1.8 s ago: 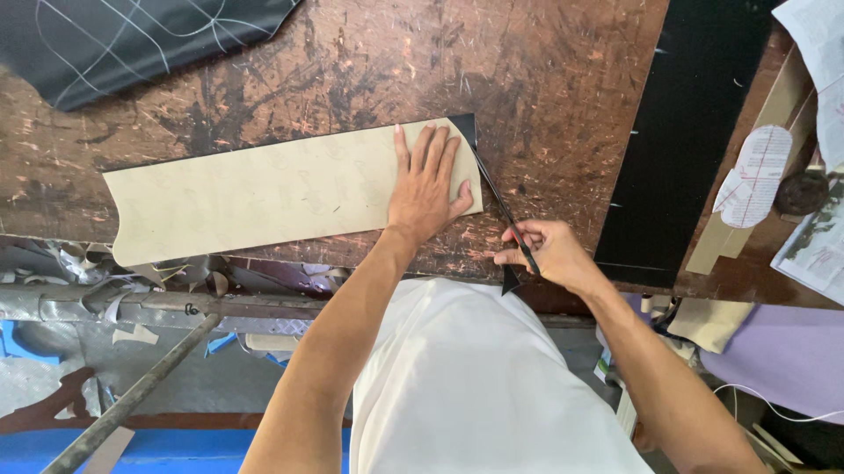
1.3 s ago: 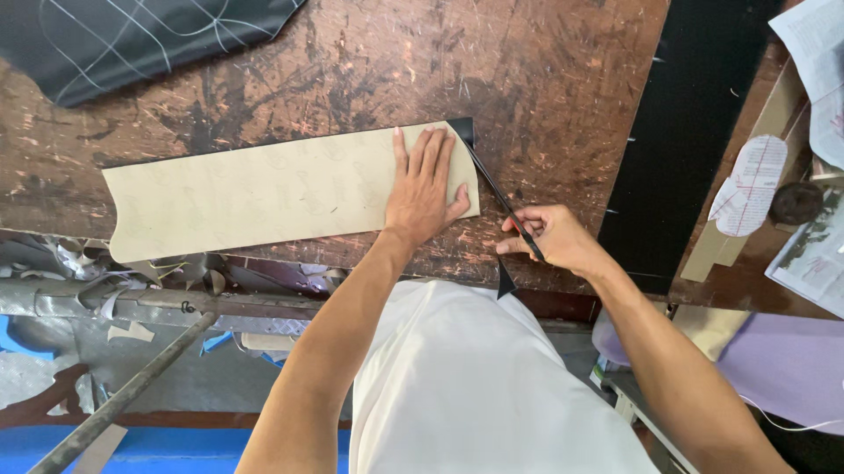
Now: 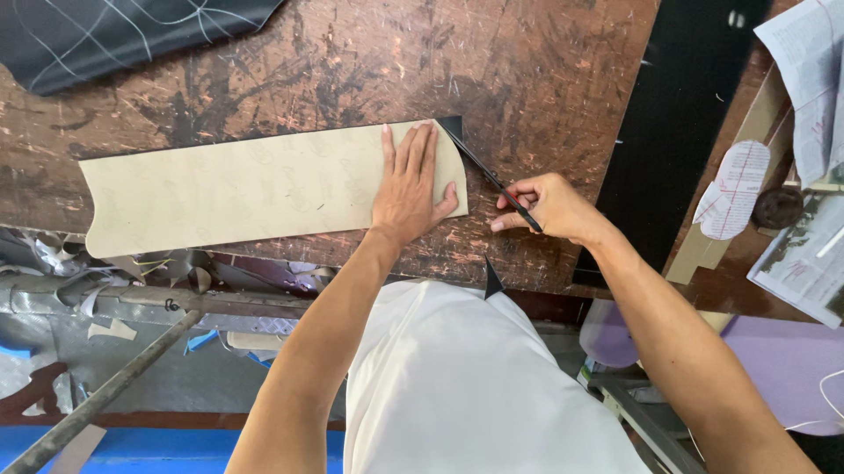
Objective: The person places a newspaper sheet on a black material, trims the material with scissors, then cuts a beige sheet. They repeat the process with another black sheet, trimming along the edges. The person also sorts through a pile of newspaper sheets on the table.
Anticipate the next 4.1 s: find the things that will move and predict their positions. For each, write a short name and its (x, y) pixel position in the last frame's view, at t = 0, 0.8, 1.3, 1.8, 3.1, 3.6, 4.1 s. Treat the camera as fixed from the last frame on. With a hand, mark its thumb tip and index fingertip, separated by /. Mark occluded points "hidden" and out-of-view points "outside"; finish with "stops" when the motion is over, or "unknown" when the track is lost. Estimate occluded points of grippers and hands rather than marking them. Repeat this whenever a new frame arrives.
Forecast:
scissors with red and black handles: (501, 191) (584, 201) (609, 249) (595, 220) (573, 202) stops
long beige-backed leather strip: (274, 187) (311, 200) (283, 221) stops
black leather panels with chalk pattern: (119, 24) (119, 24) (119, 24) (119, 24) (296, 87) (293, 85) (300, 86)
small black corner offcut: (454, 125) (462, 132) (477, 152) hidden hidden hidden hidden
left hand: (453, 188)/(427, 128) (474, 196)/(475, 144) (498, 229)/(514, 187) (537, 335)/(534, 301) (192, 175)/(143, 108) unknown
right hand: (495, 229)/(503, 213) (565, 252)/(569, 235) (584, 285)/(589, 274) (567, 249)/(582, 239) (434, 201)/(446, 184) (457, 218)/(469, 195) (450, 223)/(458, 212)

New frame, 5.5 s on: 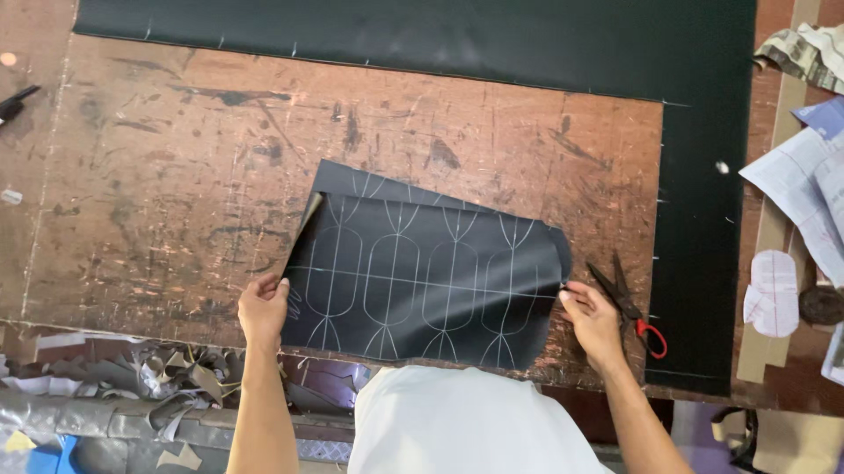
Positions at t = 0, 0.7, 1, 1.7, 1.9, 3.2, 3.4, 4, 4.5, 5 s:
scissors with red and black handles: (626, 309) (626, 309) (626, 309) (626, 309) (626, 313) (526, 257) stops
black leather panels with chalk pattern: (422, 282) (426, 279) (439, 271) outside outside hidden hidden hidden hidden hidden
yellowed folded newspaper piece: outside outside outside outside outside outside outside outside outside (815, 313)
left hand: (285, 280)/(273, 276) (362, 242)/(347, 228) (404, 266)/(391, 238) (642, 350)/(644, 335) (626, 325)/(622, 302) (652, 250)/(656, 219) (714, 237)/(711, 206) (704, 374)/(706, 346) (737, 291)/(734, 265) (771, 367)/(746, 341)
right hand: (562, 294)/(566, 282) (526, 290)/(543, 293) (519, 290)/(513, 272) outside outside (786, 437)/(779, 425) (822, 427)/(813, 413) outside outside outside

